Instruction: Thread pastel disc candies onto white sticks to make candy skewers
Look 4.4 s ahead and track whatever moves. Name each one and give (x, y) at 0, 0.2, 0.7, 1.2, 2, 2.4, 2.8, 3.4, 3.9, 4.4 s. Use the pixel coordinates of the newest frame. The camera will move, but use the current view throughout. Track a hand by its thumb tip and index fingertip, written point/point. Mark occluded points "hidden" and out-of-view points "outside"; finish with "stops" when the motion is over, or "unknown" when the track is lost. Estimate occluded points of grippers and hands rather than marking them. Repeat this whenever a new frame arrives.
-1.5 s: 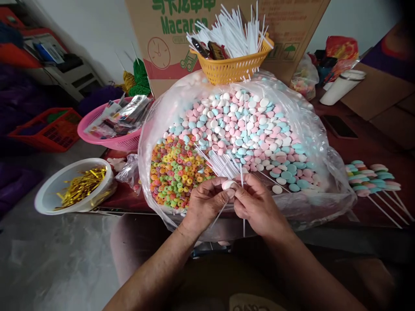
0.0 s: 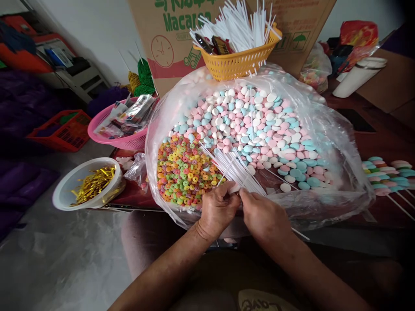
white stick skewer with white and pink candies: (240, 193) (247, 196) (240, 197) (237, 200) (236, 202) (235, 202) (231, 201) (234, 198) (237, 200) (260, 175)
left hand: (232, 193)/(234, 184) (235, 198)/(240, 186) (203, 186)/(204, 187) (208, 185)/(210, 183) (209, 181)/(208, 184) (209, 182)/(205, 181) (222, 189)/(210, 177) (218, 185)/(214, 183) (220, 189)/(219, 182) (233, 171)/(234, 158)
right hand: (252, 201)/(245, 197) (261, 209)/(256, 215) (251, 203)/(252, 216) (245, 209)/(240, 214) (246, 211)/(242, 217) (245, 211)/(243, 216) (241, 209)/(238, 216) (243, 206)/(241, 213) (249, 209)/(243, 213) (264, 184)/(259, 189)

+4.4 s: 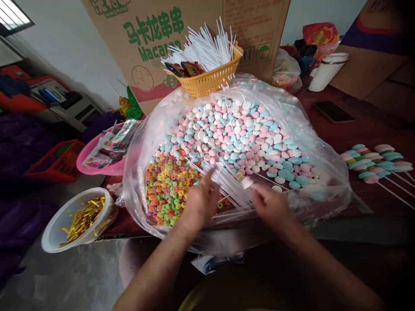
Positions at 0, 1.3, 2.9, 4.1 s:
white stick skewer with white and pink candies: (247, 182) (224, 187) (223, 207) (226, 193)
left hand: (219, 183)/(219, 169) (224, 210)/(225, 190) (199, 197)/(194, 183) (186, 197)/(188, 198)
right hand: (252, 191)/(249, 197) (217, 199)/(222, 201) (230, 216)/(235, 232) (229, 203)/(235, 212)

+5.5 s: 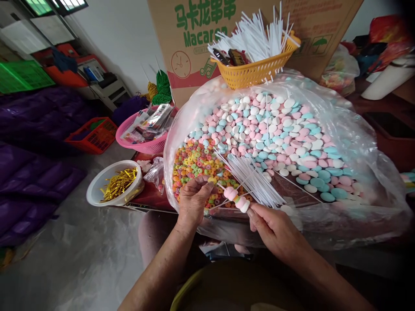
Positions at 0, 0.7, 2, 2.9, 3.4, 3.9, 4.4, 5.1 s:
white stick skewer with white and pink candies: (241, 203) (242, 207) (302, 168) (262, 214) (257, 212) (245, 212) (242, 208) (269, 211)
left hand: (213, 182)/(209, 180) (228, 187)/(226, 189) (280, 173)/(278, 173) (235, 188)/(231, 176) (233, 196)/(240, 186) (227, 170)/(230, 176) (227, 175)/(233, 184) (236, 162)/(246, 181)
right hand: (249, 209)/(258, 228) (252, 218)/(254, 230) (286, 176)/(280, 183) (269, 222)/(279, 242) (267, 225)/(265, 236) (251, 221)/(258, 238) (246, 215)/(244, 224) (267, 219)/(269, 231)

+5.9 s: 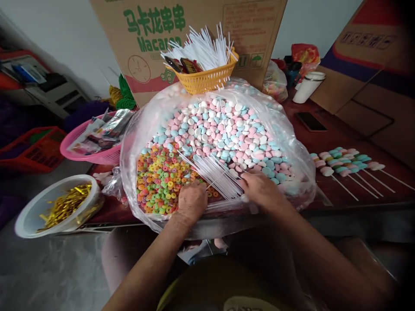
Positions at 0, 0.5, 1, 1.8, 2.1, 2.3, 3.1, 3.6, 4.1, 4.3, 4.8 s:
white stick skewer with blue and pink candies: hidden hidden (217, 190) (222, 152) (224, 173) (216, 183) (218, 184) (203, 191) (202, 190) (201, 191) (212, 193)
left hand: (205, 194)/(203, 194) (223, 174)/(229, 173) (218, 178)/(218, 179) (212, 147)/(210, 146) (198, 176)/(198, 171) (197, 182)/(193, 174) (203, 191)/(202, 180) (186, 184)/(182, 175) (191, 193)/(190, 182) (194, 191)/(194, 181) (202, 195)/(201, 185)
right hand: (250, 178)/(251, 181) (261, 168)/(258, 170) (226, 200)/(231, 213) (226, 155)/(224, 153) (215, 172)/(213, 170) (204, 181)/(209, 180) (202, 183)/(204, 182) (212, 200)/(204, 197) (210, 204)/(203, 195) (209, 203)/(202, 193) (220, 203)/(215, 205)

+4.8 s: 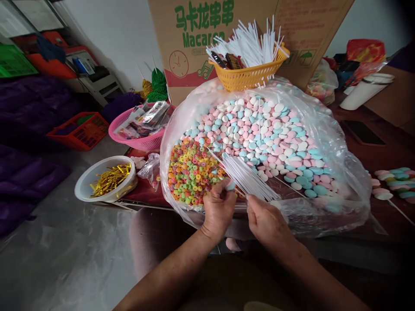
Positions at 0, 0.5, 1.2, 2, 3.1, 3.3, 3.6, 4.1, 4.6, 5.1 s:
white stick skewer with blue and pink candies: (241, 192) (242, 185) (258, 191) (243, 199) (256, 200) (249, 200) (257, 202) (252, 207) (248, 205) (267, 170)
left hand: (232, 192)/(231, 182) (219, 184)/(217, 180) (217, 188)/(217, 185) (221, 186)/(218, 180) (227, 183)/(227, 185) (224, 182)/(226, 183) (230, 188)/(231, 189) (230, 190)/(228, 189) (238, 194)/(236, 191) (257, 163)/(259, 163)
right hand: (249, 204)/(242, 204) (249, 196)/(252, 210) (259, 200)/(254, 205) (251, 208)/(251, 219) (259, 206)/(270, 222) (254, 207)/(259, 220) (261, 209)/(263, 220) (258, 214)/(258, 224) (256, 214)/(253, 220) (273, 174)/(271, 178)

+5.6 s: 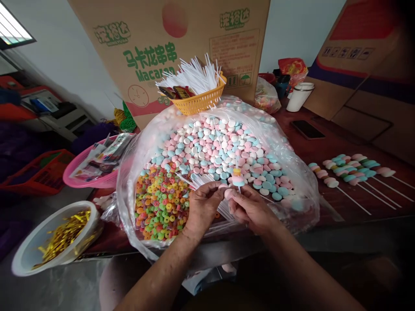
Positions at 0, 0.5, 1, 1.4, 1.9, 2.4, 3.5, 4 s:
white stick skewer with blue and pink candies: (238, 179) (213, 200) (215, 224) (215, 227) (214, 223) (211, 228) (217, 219) (220, 221)
left hand: (226, 189)/(225, 188) (192, 207)/(192, 199) (193, 218)/(190, 204) (194, 219)/(194, 207) (196, 217)/(191, 199) (199, 223)/(196, 209) (203, 209)/(204, 204) (186, 207)/(189, 204)
right hand: (233, 190)/(233, 196) (212, 220)/(216, 232) (222, 235)/(228, 249) (225, 241)/(227, 250) (225, 239)/(225, 246) (221, 242)/(218, 244) (224, 229)/(226, 240) (226, 232)/(233, 246)

